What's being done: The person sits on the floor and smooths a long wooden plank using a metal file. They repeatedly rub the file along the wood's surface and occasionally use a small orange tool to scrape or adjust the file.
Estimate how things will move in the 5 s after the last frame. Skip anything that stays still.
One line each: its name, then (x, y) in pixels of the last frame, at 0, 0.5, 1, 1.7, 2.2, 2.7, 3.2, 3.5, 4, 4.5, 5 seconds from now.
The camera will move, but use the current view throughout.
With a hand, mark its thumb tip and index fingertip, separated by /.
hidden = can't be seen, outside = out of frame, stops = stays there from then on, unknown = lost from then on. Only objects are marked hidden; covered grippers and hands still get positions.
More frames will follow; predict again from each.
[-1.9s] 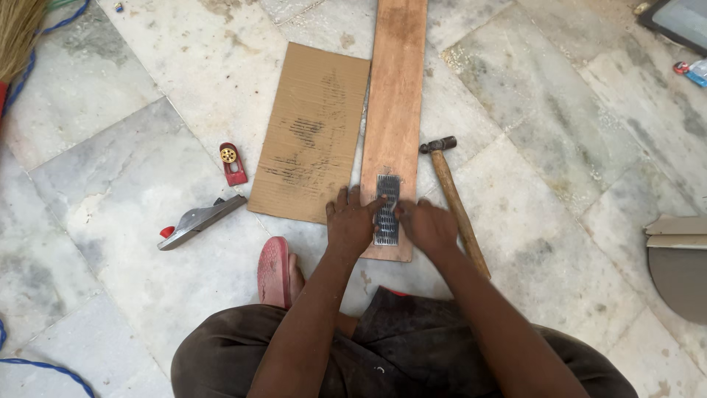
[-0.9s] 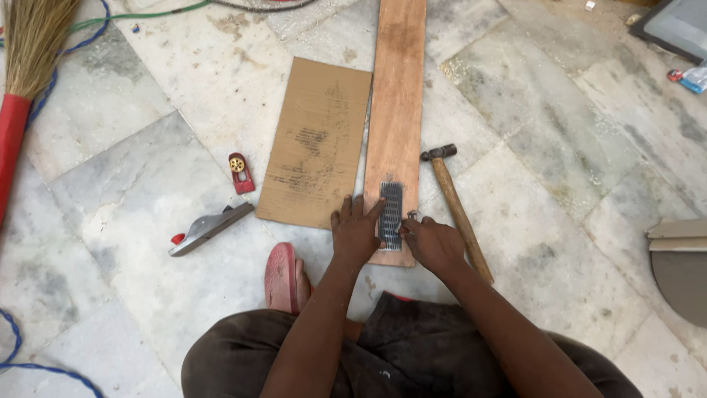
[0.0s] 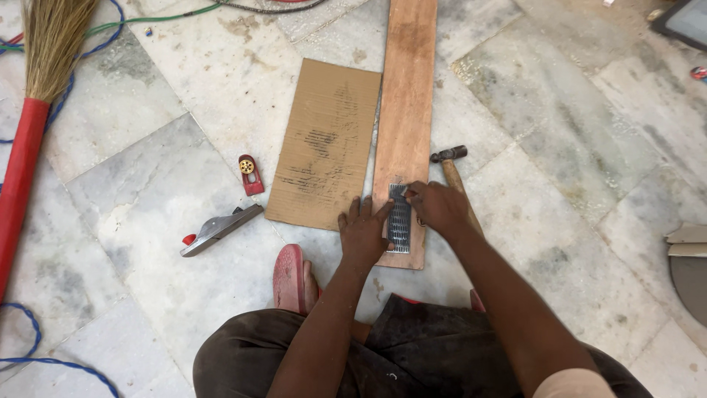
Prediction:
small orange blade: (407, 193) (405, 191) (400, 198) (405, 219) (407, 211) (408, 205) (405, 205) (404, 186) (405, 201) (405, 203) (409, 190)
left hand: (391, 246)/(390, 202) (390, 248)/(388, 202) (392, 249)/(372, 197) (393, 247)/(392, 204) (396, 249)/(393, 207) (401, 247)/(392, 206) (401, 247)/(376, 200) stops
right hand: (411, 198)/(412, 193) (406, 194)/(408, 190) (403, 203)/(406, 199) (403, 227)/(412, 219) (403, 217)/(413, 212) (405, 214)/(415, 208) (405, 212)/(410, 207) (403, 191)/(411, 188) (403, 205)/(409, 200) (405, 207)/(413, 203) (407, 196)/(415, 193)

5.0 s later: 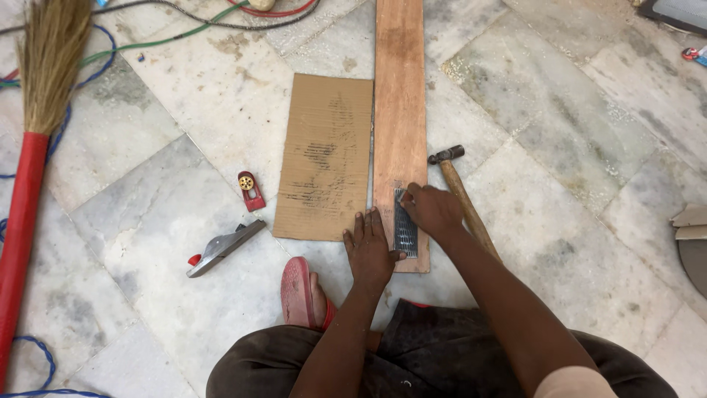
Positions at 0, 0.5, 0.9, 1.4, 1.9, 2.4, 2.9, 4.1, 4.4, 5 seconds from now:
small orange blade: (405, 198) (404, 192) (407, 195) (409, 194) (409, 195) (410, 204) (410, 197) (412, 230) (404, 193) (402, 198)
right hand: (404, 204)/(412, 200) (401, 199)/(410, 195) (405, 203)/(413, 200) (408, 200)/(417, 196) (410, 199)/(419, 195) (411, 208)/(418, 205) (411, 201)/(415, 201) (413, 237)/(417, 231) (405, 200)/(413, 196) (401, 202)/(409, 200)

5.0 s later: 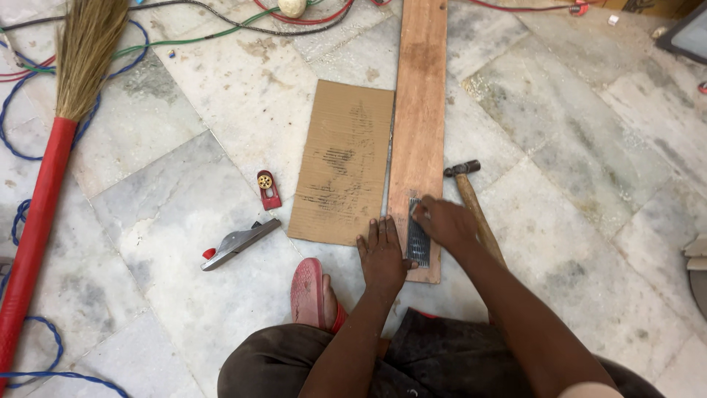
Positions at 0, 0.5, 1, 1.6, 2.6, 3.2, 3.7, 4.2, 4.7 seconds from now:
small orange blade: (416, 209) (416, 206) (416, 228) (418, 205) (419, 216) (418, 210) (415, 218) (421, 202) (420, 207)
right hand: (416, 213)/(424, 212) (417, 213)/(425, 213) (415, 229)/(421, 225) (416, 213)/(424, 208) (418, 223)/(424, 219) (417, 218)/(426, 216) (413, 219)/(420, 211) (418, 209)/(427, 207) (419, 214)/(426, 212)

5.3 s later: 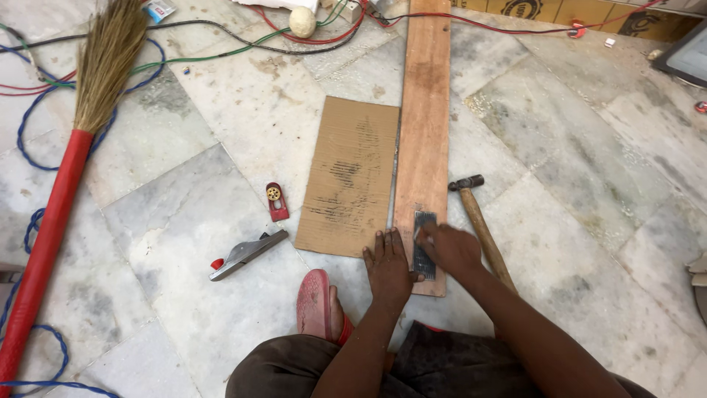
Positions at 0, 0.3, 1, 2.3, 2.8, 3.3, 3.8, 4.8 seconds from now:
dark rectangular metal file plate: (424, 247) (424, 247) (424, 247) (424, 247) (424, 247) (443, 266) (439, 260) (442, 248)
small orange blade: (420, 235) (421, 245) (429, 220) (435, 225) (439, 249) (441, 292) (491, 268) (525, 284)
left hand: (424, 280)/(393, 231) (425, 280)/(394, 231) (425, 280)/(395, 233) (427, 281)/(396, 233) (424, 283)/(397, 237) (418, 267)/(422, 237) (425, 287)/(422, 266) (427, 272)/(428, 257)
right hand: (421, 241)/(429, 237) (425, 249)/(429, 247) (426, 227)/(433, 224) (434, 231)/(443, 229) (438, 252)/(445, 251) (444, 303)/(447, 294) (491, 246)/(475, 259) (553, 256)/(496, 269)

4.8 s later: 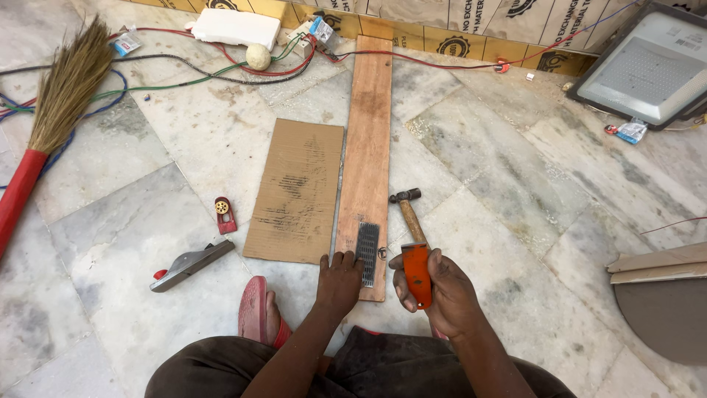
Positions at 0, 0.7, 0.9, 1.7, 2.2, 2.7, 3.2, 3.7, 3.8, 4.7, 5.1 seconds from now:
dark rectangular metal file plate: (367, 254) (347, 239) stops
small orange blade: (418, 275) (413, 276) (417, 274) (407, 284) (407, 286) (404, 288) (404, 286) (403, 283) (403, 283) (396, 285) (394, 286)
left hand: (356, 280)/(358, 265) (364, 282)/(357, 256) (379, 237)/(390, 236) (394, 271)/(405, 257) (392, 270)/(400, 258) (390, 266)/(392, 264) (383, 259)/(392, 264) (377, 256)/(396, 261) (380, 259)/(395, 261) (382, 257)/(391, 258) (375, 250)/(388, 260)
right hand: (438, 248)/(395, 264) (437, 249)/(392, 270) (443, 249)/(396, 274) (430, 260)/(390, 272) (428, 263)/(393, 274) (421, 271)/(385, 276) (425, 264)/(387, 274) (427, 257)/(388, 280) (426, 258)/(388, 270) (417, 258)/(382, 267) (415, 257)/(379, 267)

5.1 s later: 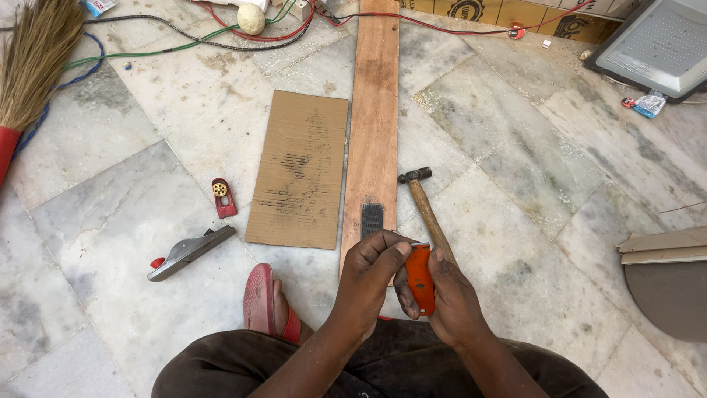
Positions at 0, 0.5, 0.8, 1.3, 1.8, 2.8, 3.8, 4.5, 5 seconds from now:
small orange blade: (420, 279) (417, 282) (416, 285) (417, 277) (417, 238) (393, 270) (391, 270) (384, 275) (378, 276)
left hand: (404, 243)/(416, 253) (407, 249)/(409, 257) (412, 249)/(405, 260) (383, 231)/(408, 247) (364, 217)/(363, 218) (355, 254)/(371, 236) (360, 268)/(367, 235) (360, 262)/(366, 235) (359, 262)/(362, 231)
right hand: (443, 248)/(401, 258) (436, 251)/(401, 277) (430, 253)/(400, 288) (439, 246)/(401, 278) (425, 240)/(409, 253) (388, 279)/(389, 270) (387, 276)/(386, 266) (378, 280)/(381, 271) (374, 281)/(378, 274)

